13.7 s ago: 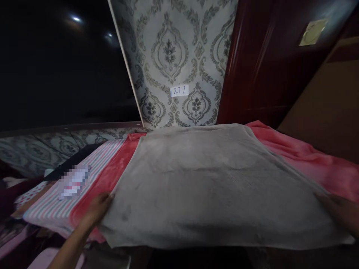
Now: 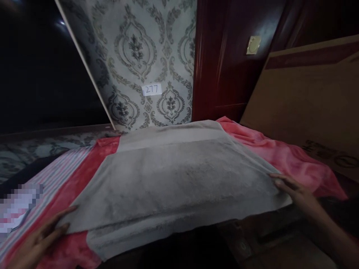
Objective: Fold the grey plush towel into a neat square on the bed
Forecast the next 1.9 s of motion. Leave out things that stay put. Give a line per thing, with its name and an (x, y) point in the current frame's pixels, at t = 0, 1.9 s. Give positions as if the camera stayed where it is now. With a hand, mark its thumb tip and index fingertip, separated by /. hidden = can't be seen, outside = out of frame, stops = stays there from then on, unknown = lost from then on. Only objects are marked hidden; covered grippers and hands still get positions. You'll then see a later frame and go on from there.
grey plush towel: (177, 179) (177, 189)
right hand: (273, 182)/(269, 176) (231, 147)/(233, 151)

